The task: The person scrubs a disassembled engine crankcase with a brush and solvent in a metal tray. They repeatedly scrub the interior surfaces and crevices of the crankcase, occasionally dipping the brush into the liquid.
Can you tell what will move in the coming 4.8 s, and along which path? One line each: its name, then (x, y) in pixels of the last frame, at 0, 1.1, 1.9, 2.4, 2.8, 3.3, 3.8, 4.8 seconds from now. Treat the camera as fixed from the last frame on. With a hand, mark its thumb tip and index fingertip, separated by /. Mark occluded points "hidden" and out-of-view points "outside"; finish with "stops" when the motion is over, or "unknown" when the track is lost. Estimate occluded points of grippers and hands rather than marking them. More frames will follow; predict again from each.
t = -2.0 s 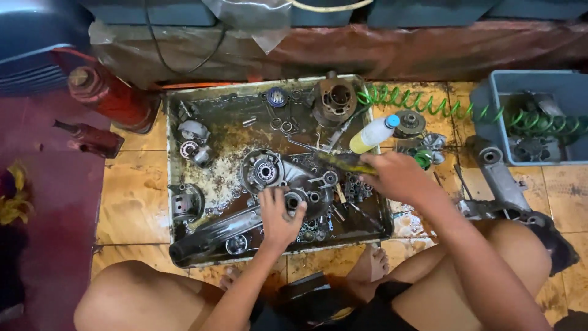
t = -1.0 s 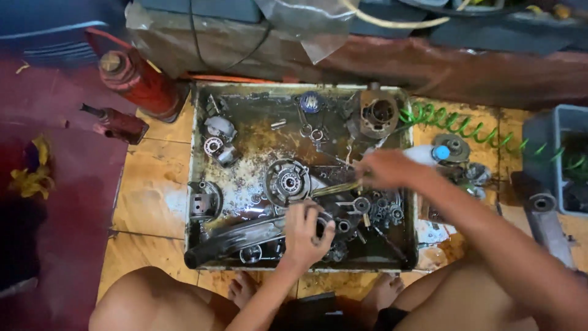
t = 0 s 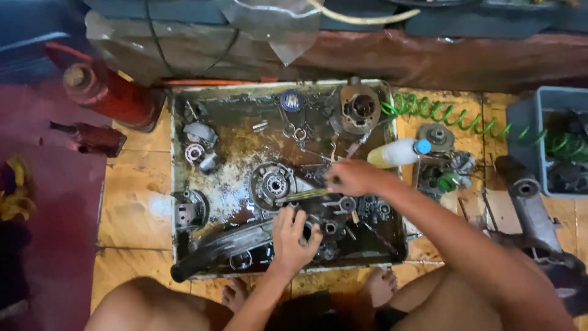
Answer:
yellow-handled scrub brush: (322, 191) (333, 179) (335, 180) (316, 182) (313, 188) (328, 177) (336, 181) (328, 227)
left hand: (314, 225)/(306, 227) (310, 225)/(302, 227) (312, 225)/(302, 224) (302, 229)/(285, 217) (299, 229)/(280, 222) (298, 229)/(281, 217) (300, 219)/(283, 205) (300, 214)/(285, 206)
right hand: (328, 194)/(332, 192) (329, 182)/(330, 179) (335, 189)/(342, 187) (322, 182)/(325, 178) (319, 183)/(321, 191) (330, 176)/(332, 180) (338, 188)/(344, 181) (321, 230)/(321, 230)

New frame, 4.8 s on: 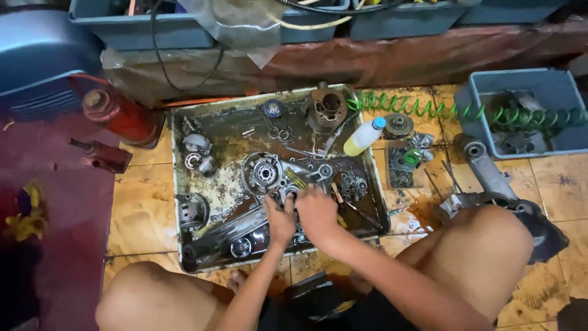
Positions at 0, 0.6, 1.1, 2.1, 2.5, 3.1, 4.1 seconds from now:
yellow-handled scrub brush: (312, 194) (313, 208) (333, 229) (319, 223) (319, 226) (316, 228) (338, 203)
left hand: (289, 190)/(276, 188) (288, 194)/(275, 189) (288, 194)/(273, 189) (289, 191)/(261, 191) (288, 193)/(270, 193) (289, 189)/(274, 189) (295, 188)/(268, 190)
right hand: (307, 197)/(307, 197) (317, 225)/(317, 208) (330, 242)/(329, 237) (318, 234)/(316, 225) (317, 232)/(314, 233) (313, 236)/(310, 243) (337, 214)/(333, 207)

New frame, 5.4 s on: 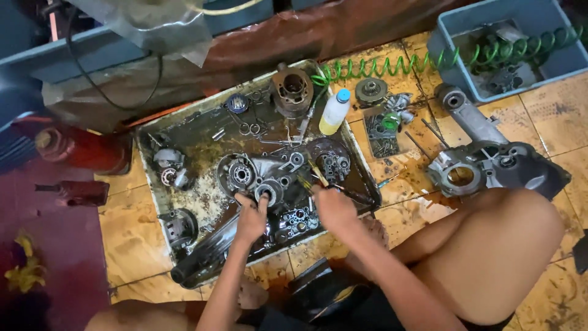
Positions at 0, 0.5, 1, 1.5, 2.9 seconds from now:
yellow-handled scrub brush: (316, 193) (320, 195) (314, 198) (319, 192) (330, 198)
left hand: (269, 192)/(249, 195) (269, 192)/(244, 194) (271, 190)/(244, 194) (269, 192)/(248, 196) (286, 195)/(273, 179)
right hand: (318, 205)/(314, 203) (326, 209)/(320, 206) (315, 214)/(311, 207) (322, 200)/(320, 192) (325, 205)/(321, 198)

